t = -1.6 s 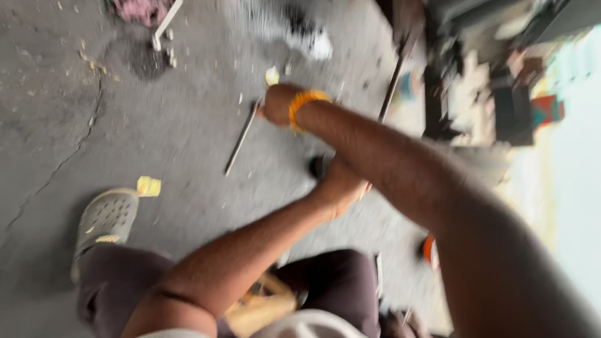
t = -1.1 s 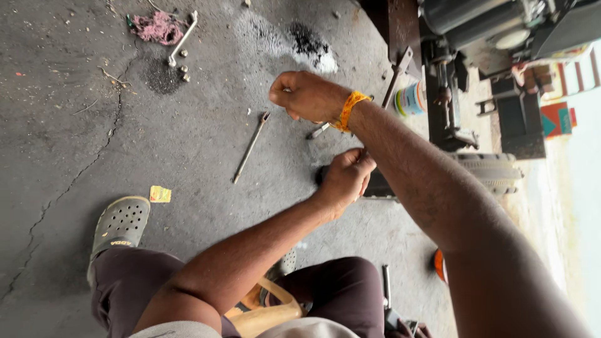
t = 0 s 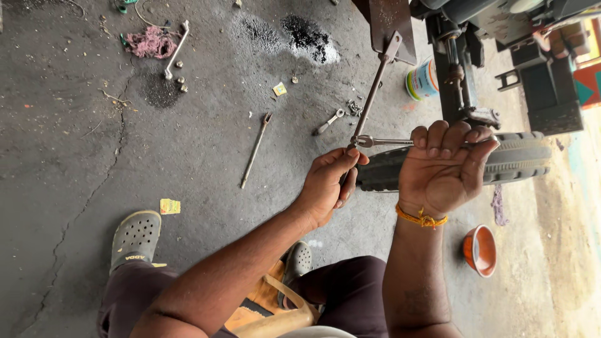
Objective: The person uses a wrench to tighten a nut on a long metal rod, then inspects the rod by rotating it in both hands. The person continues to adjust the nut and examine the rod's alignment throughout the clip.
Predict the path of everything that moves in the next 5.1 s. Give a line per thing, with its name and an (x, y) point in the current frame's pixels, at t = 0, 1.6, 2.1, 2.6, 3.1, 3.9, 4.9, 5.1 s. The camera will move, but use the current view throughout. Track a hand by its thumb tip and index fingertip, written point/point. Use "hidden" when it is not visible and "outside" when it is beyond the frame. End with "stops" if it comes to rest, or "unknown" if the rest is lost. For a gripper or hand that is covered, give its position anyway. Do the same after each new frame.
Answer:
long metal rod with forked end and nut: (365, 113) (370, 117) (370, 112) (366, 112) (371, 106) (365, 86) (371, 104) (371, 107)
silver combination wrench: (413, 143) (352, 135) (204, 146) (428, 156) (415, 150) (332, 121) (420, 145) (410, 149)
left hand: (354, 150)/(364, 164) (362, 172)/(362, 169) (367, 160)/(370, 165) (354, 152)/(360, 174) (359, 153)/(362, 175) (361, 163)/(359, 160) (358, 152)/(360, 170) (365, 155)/(353, 163)
right hand: (498, 145)/(470, 146) (297, 122)/(299, 117) (194, 162)/(219, 153) (527, 157)/(468, 178) (495, 151)/(453, 171) (269, 152)/(276, 143) (508, 139)/(459, 167) (489, 145)/(453, 170)

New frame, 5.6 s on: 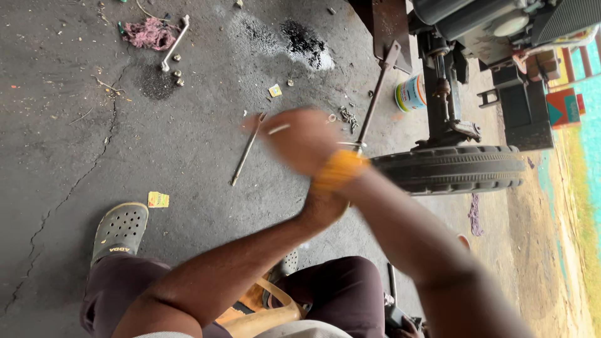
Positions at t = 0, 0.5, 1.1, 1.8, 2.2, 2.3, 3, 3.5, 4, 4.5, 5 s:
long metal rod with forked end and nut: (369, 116) (362, 130) (360, 121) (363, 125) (358, 123) (360, 126) (359, 125) (362, 116) (359, 124) (360, 125) (365, 127)
silver combination wrench: (324, 140) (311, 159) (324, 163) (369, 152) (402, 145) (417, 141) (401, 152) (327, 110) (297, 164) (410, 157) (405, 160)
left hand: (357, 168)/(352, 173) (341, 170)/(359, 186) (352, 174)/(357, 183) (360, 189)/(366, 177) (347, 171)/(362, 174) (346, 169)/(364, 175) (341, 162)/(368, 176) (346, 168)/(358, 186) (345, 170)/(363, 176) (356, 175)/(341, 180) (359, 176)/(345, 183)
right hand: (292, 138)/(295, 133) (243, 161)/(266, 165) (269, 187)/(275, 181) (273, 158)/(282, 155) (375, 119)/(364, 122) (496, 140)/(461, 145) (471, 155)/(445, 154) (324, 121)/(316, 121) (229, 167)/(232, 162) (486, 160)/(448, 158) (473, 165)/(436, 163)

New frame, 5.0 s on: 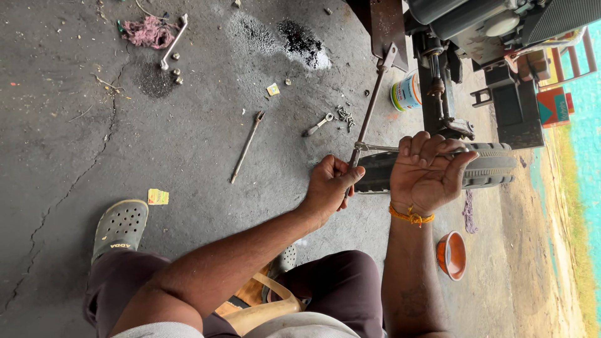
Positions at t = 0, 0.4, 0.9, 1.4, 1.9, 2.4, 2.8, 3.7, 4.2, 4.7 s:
long metal rod with forked end and nut: (367, 118) (359, 115) (361, 120) (359, 117) (365, 123) (365, 124) (359, 120) (504, 274) outside outside
silver combination wrench: (408, 150) (322, 145) (262, 189) (444, 230) (398, 244) (366, 222) (335, 225) (451, 294) outside outside
left hand: (362, 168)/(349, 175) (351, 169)/(345, 169) (347, 163)/(345, 173) (344, 161)/(353, 174) (351, 171)/(353, 180) (351, 173)/(357, 180) (336, 163)/(335, 168) unknown
right hand: (477, 154)/(439, 152) (274, 156)/(269, 150) (248, 199)/(239, 185) (484, 244)/(454, 228) (389, 247)/(378, 225) (363, 194)/(355, 196) (352, 179)/(341, 183) (445, 293)/(411, 284) outside outside

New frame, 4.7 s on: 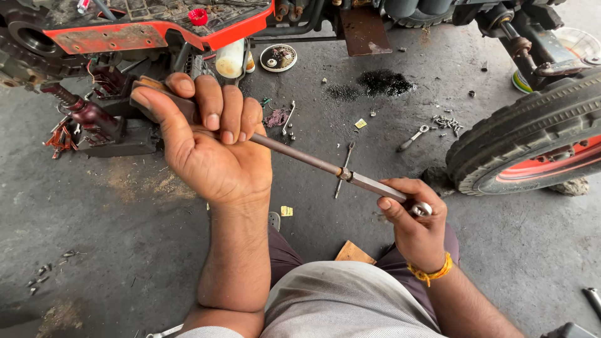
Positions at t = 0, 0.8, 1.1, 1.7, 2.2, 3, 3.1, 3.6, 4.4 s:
long metal rod with forked end and nut: (279, 147) (271, 147) (270, 148) (272, 147) (272, 148) (271, 151) (270, 152) (265, 151) (261, 150)
silver combination wrench: (411, 211) (387, 217) (386, 218) (402, 205) (380, 221) (376, 221) (377, 221) (376, 218) (373, 217)
left hand: (134, 101)/(193, 106) (130, 116)/(195, 113) (131, 117)/(196, 114) (134, 110)/(197, 110) (136, 112)/(198, 113) (137, 116)/(194, 116) (136, 118)/(192, 117) (132, 120)/(188, 120) (127, 122)/(185, 121)
right hand: (388, 201)/(380, 191) (396, 197)/(384, 188) (397, 186)/(380, 195) (394, 194)/(379, 189) (397, 183)/(376, 196) (390, 184)/(369, 195) (386, 181)/(369, 197) (377, 184)/(364, 194) (378, 180)/(365, 190)

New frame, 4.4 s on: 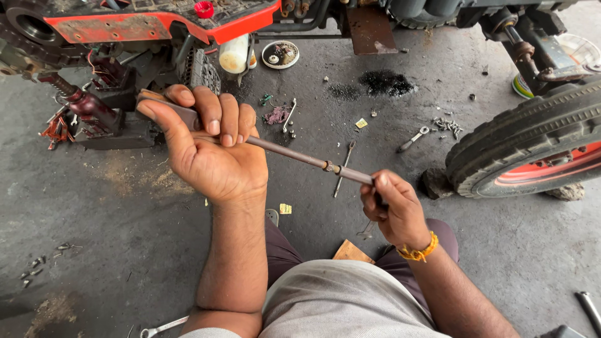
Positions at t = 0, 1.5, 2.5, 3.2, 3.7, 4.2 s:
long metal rod with forked end and nut: (268, 146) (271, 150) (278, 139) (284, 155) (293, 153) (280, 158)
silver combination wrench: (377, 214) (393, 204) (375, 224) hidden hidden hidden
left hand: (138, 114)/(194, 114) (138, 116)/(190, 117) (152, 91)/(205, 77) (140, 110)/(187, 81) (200, 108)/(206, 105) (151, 132)/(159, 73)
right hand: (384, 178)/(370, 187) (380, 191)/(369, 182) (375, 197)/(354, 203) (375, 203)/(372, 190) (380, 198)/(384, 185) (400, 209)/(397, 194)

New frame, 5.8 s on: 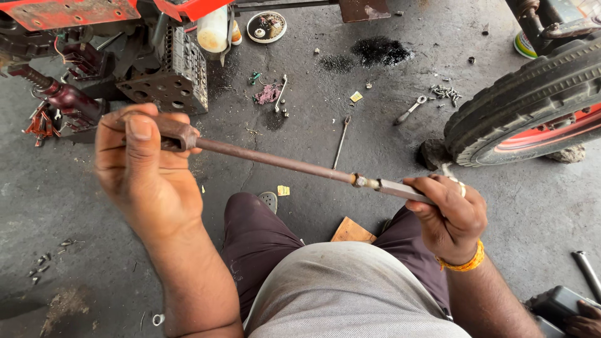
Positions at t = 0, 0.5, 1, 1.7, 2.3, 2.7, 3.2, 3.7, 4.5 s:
long metal rod with forked end and nut: (282, 162) (283, 161) (277, 163) (285, 166) (290, 162) (272, 168) (290, 152) (282, 169) (284, 158)
silver combination wrench: (446, 180) hidden hidden (461, 187) (428, 198) (428, 196) (428, 193) (428, 191) hidden
left hand: (134, 122)/(145, 112) (141, 144)/(137, 113) (139, 157)/(115, 105) (152, 119)/(153, 122) (153, 145)/(171, 116) (163, 154)/(160, 137) (171, 136)/(156, 113) (164, 120)/(170, 128) (165, 123)/(171, 124)
right hand: (405, 203)/(414, 181) (410, 200)/(409, 179) (410, 203)/(404, 182) (396, 201)/(406, 183) (395, 195)/(387, 178) (374, 200)/(370, 188) (384, 184)/(388, 171) (376, 191)/(382, 176) (384, 185)/(392, 170)

